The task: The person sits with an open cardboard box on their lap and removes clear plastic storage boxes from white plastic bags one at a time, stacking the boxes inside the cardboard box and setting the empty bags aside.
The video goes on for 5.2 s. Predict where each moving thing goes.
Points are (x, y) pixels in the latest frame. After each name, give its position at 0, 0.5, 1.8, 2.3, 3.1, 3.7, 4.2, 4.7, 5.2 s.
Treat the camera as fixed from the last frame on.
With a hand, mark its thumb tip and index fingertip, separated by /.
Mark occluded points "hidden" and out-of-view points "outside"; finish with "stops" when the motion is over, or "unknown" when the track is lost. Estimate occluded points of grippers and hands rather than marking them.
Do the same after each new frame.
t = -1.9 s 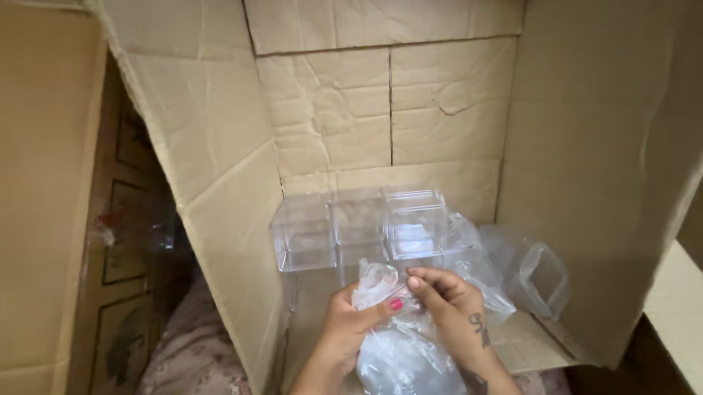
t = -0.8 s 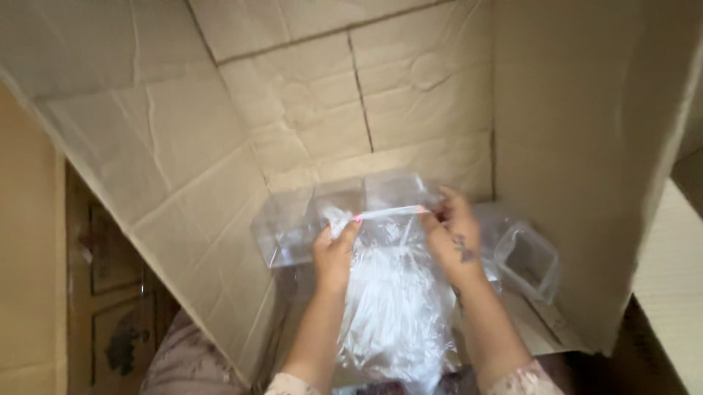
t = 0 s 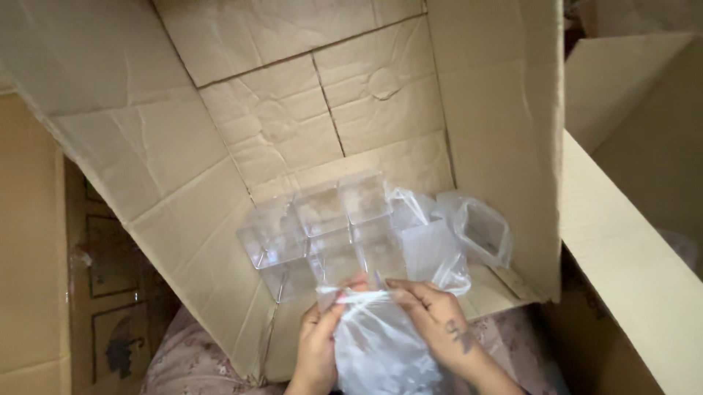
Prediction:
bunch of white plastic bags: (382, 351) (372, 348) (360, 341) (361, 345) (364, 349) (376, 350) (381, 352) stops
clear plastic box: (376, 335) (368, 338) (412, 221) stops
clear plastic box: (380, 259) (380, 259) (380, 259) (380, 259) (380, 259) (380, 259) (380, 259) (380, 259) (364, 244)
thin white plastic bag: hidden hidden hidden hidden hidden (365, 286) (363, 277) (351, 281) (349, 282)
left hand: (342, 299)/(360, 277) (342, 287)/(352, 282) (332, 276)/(331, 270) (330, 281)/(322, 274) (311, 269)/(321, 270) (332, 279)/(331, 285) (344, 267)/(349, 271) (332, 267)/(352, 269) (335, 262)/(358, 276)
right hand: (400, 295)/(391, 280) (398, 294)/(395, 292) (356, 286)/(356, 259) (347, 287)/(345, 272) (355, 273)/(347, 286) (390, 250)/(395, 260) (382, 262)/(389, 240) (362, 266)/(370, 220) (363, 269)/(373, 231)

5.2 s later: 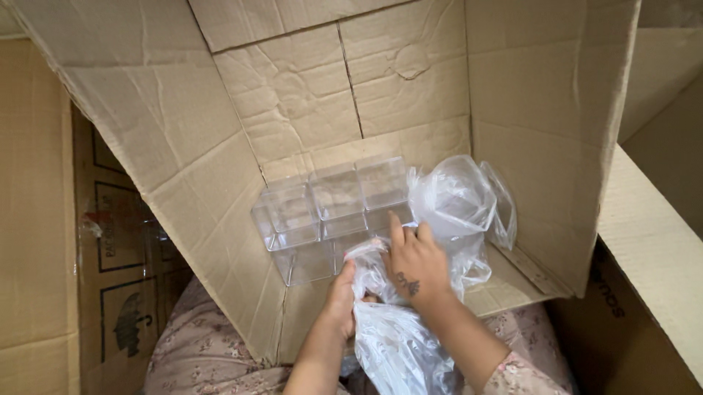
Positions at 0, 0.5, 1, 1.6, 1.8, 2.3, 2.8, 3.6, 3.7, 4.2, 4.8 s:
bunch of white plastic bags: (400, 342) (405, 346) (396, 366) (396, 380) (407, 372) (402, 355) (397, 360) (392, 367) (393, 369) (394, 367) (395, 362)
clear plastic box: (387, 230) (390, 278) (401, 296) (402, 343) (314, 341) (462, 181) (463, 217) stops
thin white plastic bag: (373, 269) (389, 276) (399, 291) (399, 321) (334, 328) (465, 175) (455, 207) stops
left hand: (354, 248)/(377, 263) (362, 251)/(376, 255) (361, 270)/(367, 268) (368, 260)/(380, 271) (347, 286)/(368, 284) (359, 260)/(359, 269) (362, 269)/(362, 273) (369, 275)/(368, 280) (369, 277)/(367, 281) (372, 276)/(371, 279) (356, 258)/(367, 268)
right hand: (383, 256)/(394, 218) (408, 255)/(415, 252) (414, 260)/(396, 261) (415, 266)/(401, 263) (410, 265)/(400, 279) (507, 164)/(522, 147) (384, 221)/(424, 205) (380, 230)/(418, 208) (379, 234)/(421, 213) (384, 242)/(419, 216) (386, 255)/(389, 248)

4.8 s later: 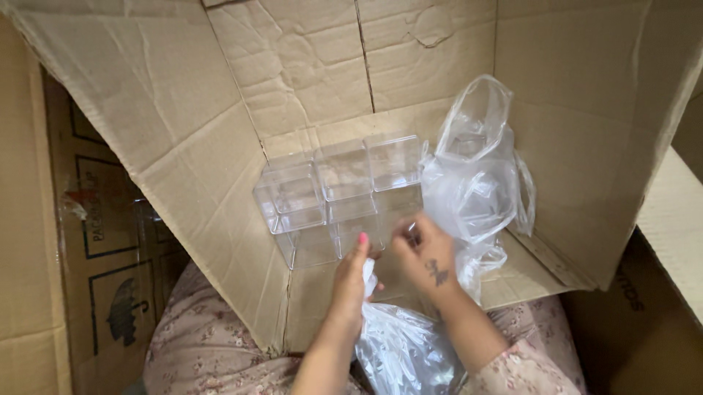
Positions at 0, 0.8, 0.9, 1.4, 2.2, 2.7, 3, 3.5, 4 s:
bunch of white plastic bags: (404, 349) (409, 331) (409, 332) (408, 345) (427, 378) (408, 370) (422, 377) (430, 378) (429, 384)
clear plastic box: (398, 211) (402, 210) (403, 210) (418, 250) (473, 318) (440, 333) (456, 319) (466, 317) (467, 327)
left hand: (365, 242)/(375, 252) (338, 240)/(347, 239) (327, 239)/(342, 240) (314, 240)/(341, 243) (395, 302)/(434, 282) (420, 300)/(425, 266) (431, 319)/(438, 274) (442, 342)/(450, 277) (444, 348)/(450, 278)
right hand: (397, 240)/(400, 233) (377, 254)/(396, 216) (375, 257)/(396, 222) (409, 312)/(417, 259) (511, 284)/(482, 285) (429, 380)/(468, 263) (446, 364)/(472, 259) (454, 359)/(462, 278) (455, 364)/(456, 284)

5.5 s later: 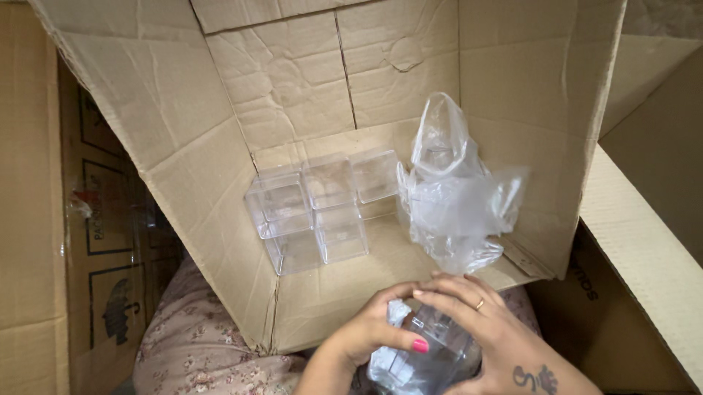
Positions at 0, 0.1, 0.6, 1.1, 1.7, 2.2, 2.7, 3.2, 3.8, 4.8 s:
bunch of white plastic bags: (393, 368) (394, 373) (377, 345) (368, 339) (363, 333) (370, 330) (361, 353) (370, 344) (368, 321) (375, 283)
clear plastic box: (437, 346) (438, 353) (384, 259) (346, 250) (349, 250) (362, 257) (367, 282) (356, 267) stops
clear plastic box: (279, 206) (279, 206) (279, 206) (279, 206) (279, 206) (279, 206) (279, 206) (279, 206) (289, 209) (282, 193)
clear plastic box: (375, 176) (375, 176) (375, 176) (375, 176) (375, 176) (375, 176) (375, 176) (375, 176) (381, 181) (344, 171)
left hand: (413, 347)/(428, 296) (424, 359)/(437, 317) (368, 274)/(353, 255) (330, 272)/(310, 256) (319, 265)/(285, 251) (334, 259)/(302, 245) (332, 251)/(310, 242) (316, 237)/(321, 237) (315, 238)/(293, 236) (318, 227)/(289, 216)
right hand: outside/(423, 296) outside/(422, 311) (386, 254)/(399, 240) (348, 255)/(379, 224) (357, 264)/(384, 219) (370, 273)/(408, 213) (384, 301)/(392, 217) (389, 278)/(371, 238) (393, 190)/(375, 161) (351, 182)/(343, 162)

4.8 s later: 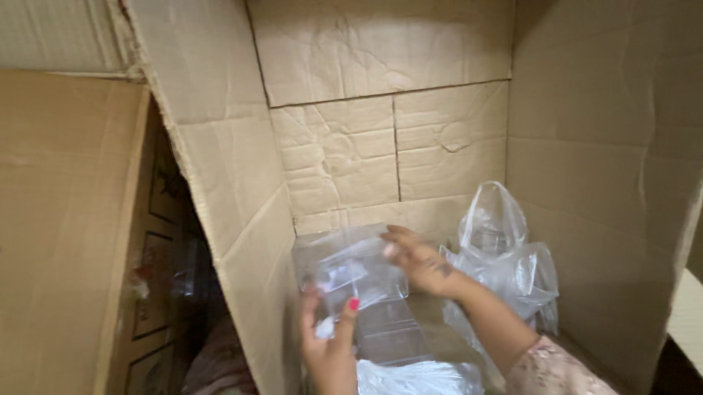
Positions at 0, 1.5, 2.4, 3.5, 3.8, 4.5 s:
bunch of white plastic bags: (412, 380) (388, 381) (402, 383) hidden hidden outside
clear plastic box: (335, 283) (377, 293) (394, 321) stops
clear plastic box: (379, 244) (324, 262) (327, 296) hidden hidden hidden
left hand: (353, 307)/(320, 289) (387, 318)/(361, 304) (338, 317)/(337, 299) (321, 310)/(316, 278) (312, 326)/(304, 300) outside/(335, 371)
right hand: (387, 256)/(378, 233) (326, 276)/(315, 237) (409, 329)/(411, 266) unknown

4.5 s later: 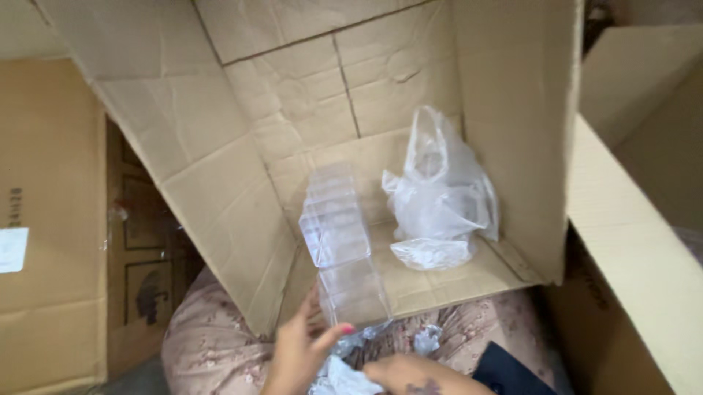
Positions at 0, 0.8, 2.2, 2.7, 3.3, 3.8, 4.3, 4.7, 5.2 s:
bunch of white plastic bags: (343, 379) (355, 355) (376, 374) (353, 363) (373, 352) (390, 367) (381, 387) (373, 346) (370, 352)
clear plastic box: hidden hidden hidden hidden (365, 312) (385, 345) (392, 384) (500, 224) (485, 231)
thin white plastic bag: hidden hidden hidden (358, 313) (364, 308) (379, 334) (391, 367) (504, 224) (499, 237)
left hand: (337, 319)/(314, 287) (359, 344)/(351, 323) (363, 341)/(358, 330) (306, 318)/(297, 325) (320, 304)/(331, 287) (352, 326)/(352, 320) (355, 308)/(353, 304) (332, 318)/(325, 275) (342, 311)/(337, 286)
right hand: (380, 387)/(382, 380) (370, 376)/(374, 344) (389, 333)/(381, 331) (403, 277)/(413, 284) (398, 278)/(393, 270) (383, 323)/(383, 308) (403, 338)/(403, 338) (535, 239)/(542, 235) (371, 307)/(369, 296)

